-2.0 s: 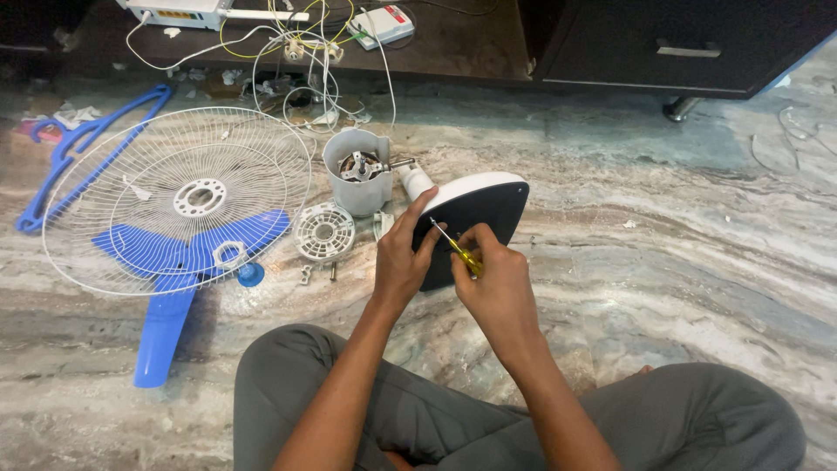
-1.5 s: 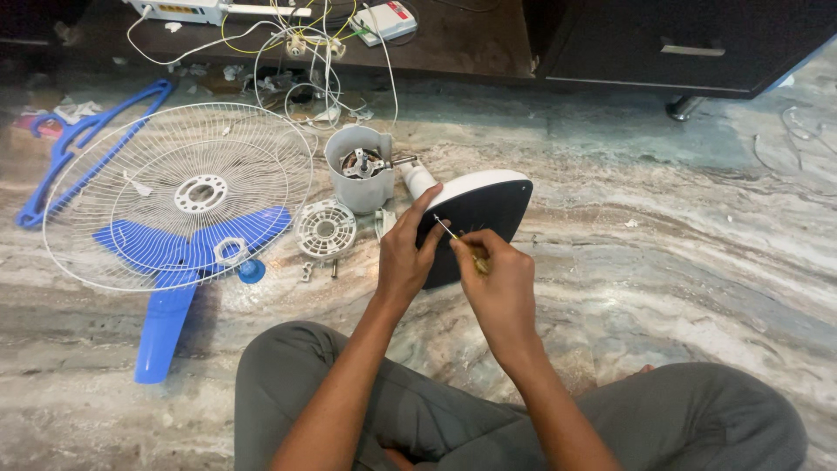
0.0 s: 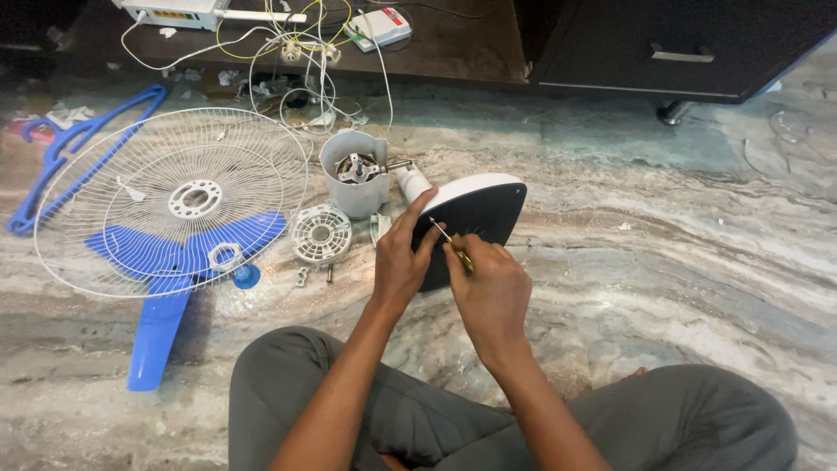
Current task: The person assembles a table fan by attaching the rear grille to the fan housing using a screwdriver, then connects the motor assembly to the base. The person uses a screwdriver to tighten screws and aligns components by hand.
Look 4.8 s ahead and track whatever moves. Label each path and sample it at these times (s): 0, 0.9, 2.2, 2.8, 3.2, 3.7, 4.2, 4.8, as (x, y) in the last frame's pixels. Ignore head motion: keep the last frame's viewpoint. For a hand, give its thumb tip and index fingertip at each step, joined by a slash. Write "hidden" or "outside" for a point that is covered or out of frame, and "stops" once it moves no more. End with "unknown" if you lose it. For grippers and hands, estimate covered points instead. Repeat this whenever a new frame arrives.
yellow-handled screwdriver: (456, 249) (455, 249) (448, 241) (446, 243) (445, 239) (444, 245) (439, 234) (439, 244)
right hand: (449, 248)/(458, 246) (450, 253)/(457, 246) (444, 241)/(446, 243) (441, 247)/(448, 242) (444, 234)/(444, 239) (434, 243)/(440, 238) (440, 231)/(439, 240) (426, 248)/(430, 243)

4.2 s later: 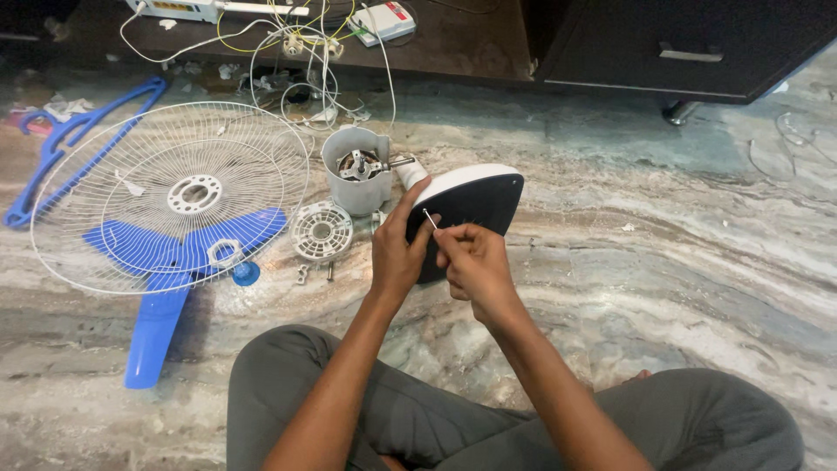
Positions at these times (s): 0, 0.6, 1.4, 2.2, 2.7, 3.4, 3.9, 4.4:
yellow-handled screwdriver: (439, 234) (440, 244) (436, 234) (451, 245) (444, 238) (446, 261) (448, 246) (446, 256)
right hand: (441, 232)/(440, 240) (426, 248)/(431, 243) (438, 236)/(426, 248) (439, 239)/(446, 241) (433, 227)/(436, 232) (432, 250)/(440, 245) (435, 232)/(439, 235) (444, 233)/(435, 243)

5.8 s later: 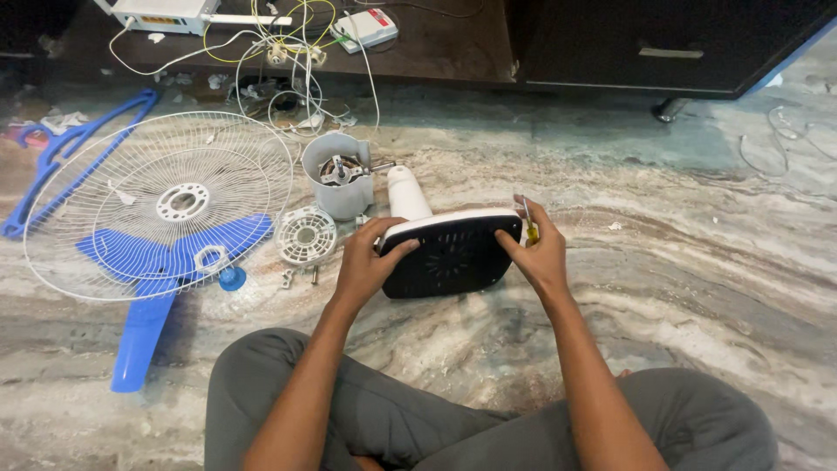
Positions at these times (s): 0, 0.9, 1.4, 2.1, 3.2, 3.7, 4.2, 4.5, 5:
yellow-handled screwdriver: (531, 226) (522, 251) (531, 238) (533, 246) (513, 216) (502, 217) (509, 217) (514, 216) (504, 233)
left hand: (417, 243)/(407, 222) (403, 224)/(394, 205) (399, 220)/(387, 186) (403, 217)/(394, 188) (412, 219)/(401, 194) stops
right hand: (497, 234)/(517, 199) (488, 257)/(497, 240) (503, 239)/(508, 230) (520, 252)/(526, 250) (480, 209)/(484, 199) (476, 205)/(482, 197) (473, 202)/(482, 202) (478, 214)/(504, 207) (497, 235)/(501, 222)

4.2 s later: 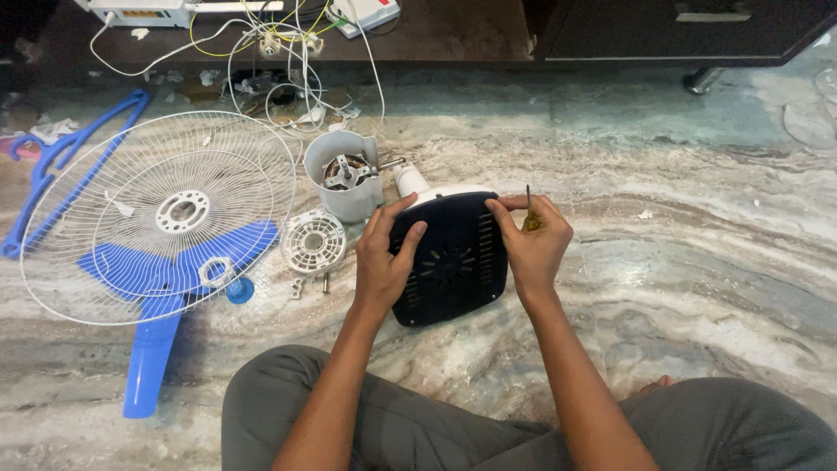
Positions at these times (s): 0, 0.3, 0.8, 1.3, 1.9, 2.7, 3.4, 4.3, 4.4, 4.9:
yellow-handled screwdriver: (531, 216) (536, 214) (527, 235) (526, 232) (523, 230) (529, 229) (529, 226) (531, 224) (532, 224) (525, 227)
right hand: (491, 201)/(500, 200) (497, 214)/(525, 204) (519, 237)/(523, 223) (514, 230)/(520, 220) (513, 233)/(520, 221) (514, 228)/(528, 218) (514, 227)/(525, 214) (512, 214)/(523, 213) (515, 211)/(524, 214) (509, 223)/(520, 215)

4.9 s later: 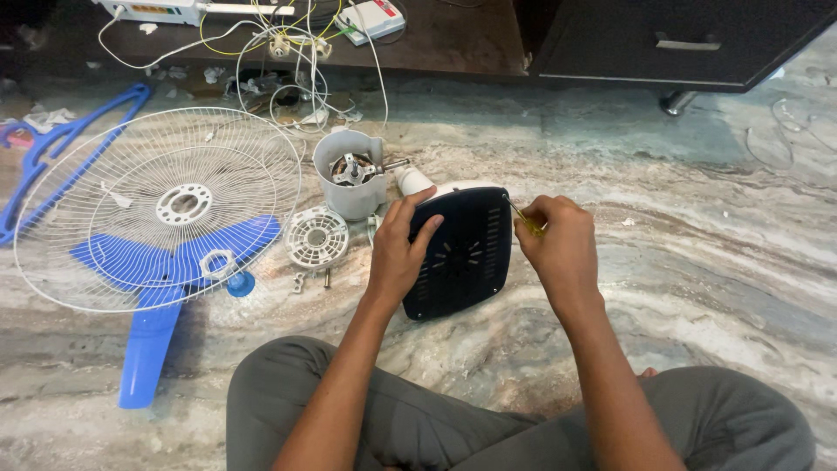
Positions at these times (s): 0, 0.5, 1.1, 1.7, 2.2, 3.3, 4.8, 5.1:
yellow-handled screwdriver: (531, 222) (535, 212) (532, 214) (527, 204) (534, 213) (536, 213) (555, 232) (566, 243)
small silver screw: (505, 196) (508, 198) (505, 197) (503, 191) (501, 191) (500, 189) (528, 185) (528, 185)
left hand: (441, 218)/(432, 189) (440, 218)/(434, 189) (442, 218)/(428, 188) (448, 222)/(429, 205) (445, 221)/(427, 205) (452, 222)/(431, 209) (450, 223)/(430, 212) (449, 223)/(426, 201)
right hand: (517, 218)/(527, 211) (522, 206)/(526, 207) (523, 215)/(527, 208) (516, 205)/(521, 208) (517, 201)/(521, 208) (517, 197)/(528, 210) (531, 207)/(530, 223) (549, 249)/(555, 246)

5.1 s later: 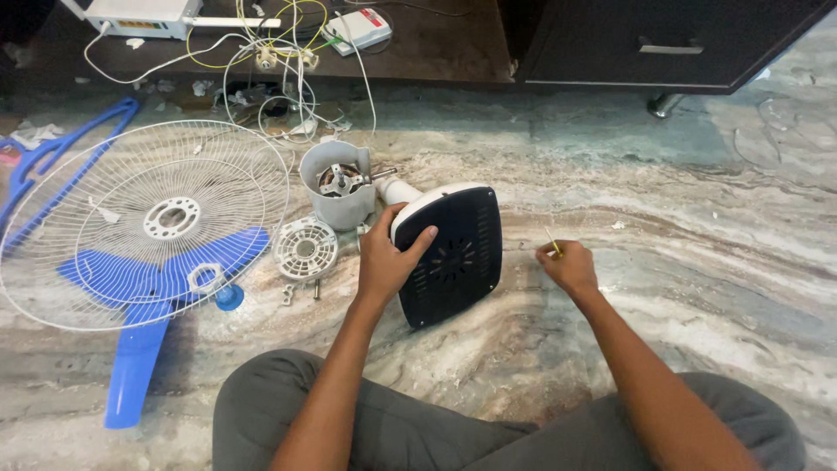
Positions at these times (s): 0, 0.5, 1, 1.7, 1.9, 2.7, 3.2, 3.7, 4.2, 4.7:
white fan base with black bottom plate: (447, 254) (459, 245) (460, 245) (462, 244) (466, 243) (462, 244) (454, 249) stops
yellow-handled screwdriver: (555, 246) (535, 236) (520, 202) (462, 234) (458, 232) (458, 228) (451, 248) stops
small silver screw: hidden hidden (479, 192) (423, 221) stops
left hand: (434, 230)/(411, 208) (436, 230)/(415, 202) (428, 226)/(418, 194) stops
right hand: (538, 253)/(544, 249) (522, 244)/(529, 240) (487, 198)/(489, 186) (429, 225)/(431, 213) (432, 222)/(433, 208) (421, 221)/(441, 211) (448, 254)/(450, 239) (444, 252)/(443, 233) stops

